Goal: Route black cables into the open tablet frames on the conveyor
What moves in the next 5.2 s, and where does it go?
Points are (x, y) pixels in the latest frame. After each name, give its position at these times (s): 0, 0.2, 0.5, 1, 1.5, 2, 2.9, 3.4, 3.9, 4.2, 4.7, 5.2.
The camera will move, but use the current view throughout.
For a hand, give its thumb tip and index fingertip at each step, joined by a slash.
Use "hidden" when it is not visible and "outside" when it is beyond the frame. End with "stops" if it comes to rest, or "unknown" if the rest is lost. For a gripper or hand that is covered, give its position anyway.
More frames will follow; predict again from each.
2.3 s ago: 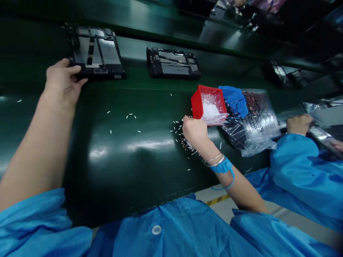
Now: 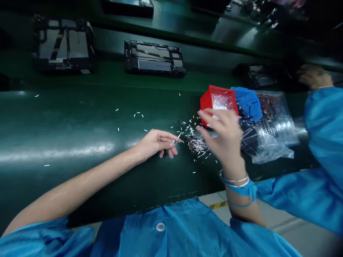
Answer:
open black tablet frame: (154, 59) (154, 59) (155, 69) (155, 83) (153, 142) (153, 142) (153, 142) (153, 142) (153, 142) (153, 142) (141, 103) (176, 64)
thin black flex cable: (178, 137) (181, 135) (191, 121) (204, 129) (146, 144) (136, 134) (138, 133) (138, 132) (138, 137) (137, 135) (126, 87) hidden
right hand: (202, 123)/(199, 117) (184, 133)/(177, 135) (196, 125)/(189, 123) (203, 127)/(205, 127) (142, 151)/(144, 143) (136, 137)/(135, 131) (139, 129)/(141, 128) (139, 128)/(141, 129) (161, 128)/(161, 129) (175, 159)/(181, 151) (190, 160)/(181, 154) (215, 157)/(210, 151)

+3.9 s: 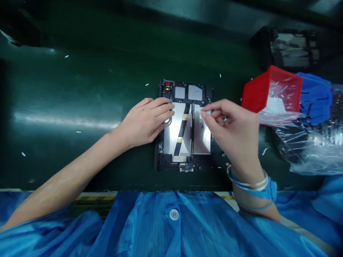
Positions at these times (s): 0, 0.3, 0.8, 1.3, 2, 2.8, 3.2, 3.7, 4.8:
open black tablet frame: (185, 126) (185, 126) (186, 77) (296, 4) stops
thin black flex cable: (170, 119) (171, 117) (171, 52) hidden hidden hidden hidden hidden hidden
left hand: (168, 123)/(177, 115) (154, 148)/(156, 130) (143, 93)/(147, 76) (203, 47)/outside (231, 171)/(242, 157) (213, 175)/(223, 175) (213, 179)/(224, 176) stops
right hand: (203, 113)/(200, 114) (207, 151)/(212, 143) (231, 156)/(220, 147) (250, 157)/(245, 149) (237, 172)/(240, 163) (257, 165)/(253, 163) (254, 163)/(250, 163) (258, 168)/(252, 167) (256, 168)/(252, 169)

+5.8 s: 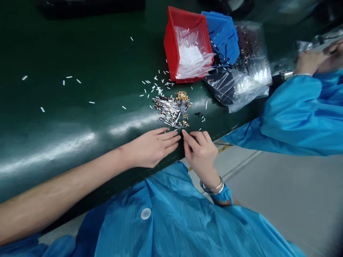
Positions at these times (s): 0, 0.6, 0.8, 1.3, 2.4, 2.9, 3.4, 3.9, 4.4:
open black tablet frame: (91, 6) (91, 6) (91, 6) (91, 6) (91, 6) (91, 6) outside (41, 77) (66, 115)
thin black flex cable: hidden hidden (168, 125) (164, 113) (141, 92) (138, 79) (175, 66) (121, 108) (35, 110)
left hand: (167, 154)/(178, 146) (158, 119)/(168, 120) (160, 124)/(168, 124) (163, 117)/(163, 130) (142, 100)/(141, 61) (137, 90)/(142, 68) outside (80, 130)/(93, 132) (44, 165)/(52, 151)
right hand: (186, 137)/(181, 132) (178, 135)/(177, 141) (173, 140)/(174, 148) (169, 113)/(162, 114) (147, 83)/(142, 87) (147, 69)/(141, 78) (177, 73)/(174, 76) (124, 98)/(125, 100) (34, 117)/(31, 102)

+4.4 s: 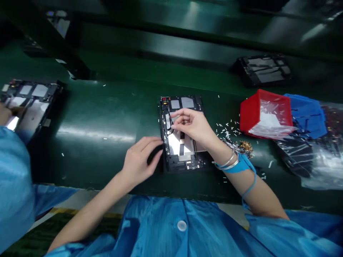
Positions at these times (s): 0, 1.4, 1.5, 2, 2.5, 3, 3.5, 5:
thin black flex cable: (171, 124) (172, 132) (172, 133) (169, 138) (171, 139) (176, 141) (170, 127) (171, 121)
left hand: (163, 153)/(167, 147) (165, 141)/(165, 141) (164, 141)/(166, 139) (169, 137)/(172, 144) (170, 138)/(174, 145) (172, 145)/(171, 158) (157, 144)/(161, 135) (168, 148)/(170, 132)
right hand: (170, 127)/(170, 119) (169, 125)/(176, 124) (169, 125)/(177, 124) (174, 140)/(170, 140) (174, 142)/(169, 145) (172, 136)/(179, 137) (170, 127)/(172, 129) (170, 112)/(172, 113)

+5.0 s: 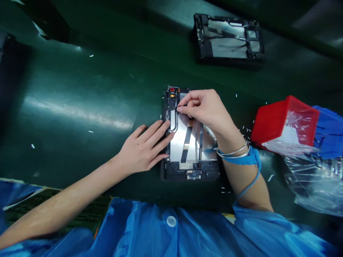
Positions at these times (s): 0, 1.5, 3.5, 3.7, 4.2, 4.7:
open black tablet frame: (190, 134) (164, 116) outside stops
open black tablet frame: (228, 39) (228, 39) (261, 28) (239, 69) (192, 156) (192, 156)
thin black flex cable: (176, 120) (143, 102) hidden hidden hidden hidden
thin black flex cable: hidden hidden (315, 162) (332, 189) outside (305, 193)
left hand: (169, 153)/(173, 133) (165, 156)/(175, 142) (228, 57)/(226, 56) (212, 94)/(221, 97) (215, 252)/(217, 251) (313, 202)/(277, 200)
right hand: (177, 109)/(179, 110) (191, 130)/(195, 105) (325, 168)/(313, 165) (340, 192)/(328, 189) outside (321, 203)/(308, 203)

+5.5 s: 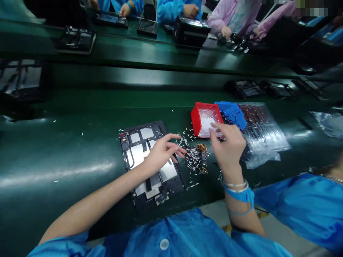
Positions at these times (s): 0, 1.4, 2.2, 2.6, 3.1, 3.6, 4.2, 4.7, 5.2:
open black tablet frame: (151, 164) (156, 163) (154, 165) (154, 165) (154, 165) (154, 165) (156, 161) (138, 99) (129, 82)
thin black flex cable: (182, 149) (147, 158) (134, 166) (136, 162) (137, 160) (136, 157) (138, 158) (127, 98) hidden
left hand: (179, 145)/(182, 138) (133, 132)/(136, 123) (126, 190)/(131, 176) (129, 188)/(133, 174) (134, 188)/(138, 170) (135, 183)/(141, 168) (159, 209)/(170, 192) (142, 117)/(152, 106) (131, 105)/(131, 90)
right hand: (209, 130)/(205, 128) (148, 158)/(153, 155) (129, 162)/(136, 160) (137, 159)/(140, 159) (139, 157)/(139, 158) (144, 149)/(144, 144) (185, 153)/(185, 153) (238, 158)/(235, 159) (226, 153)/(223, 152)

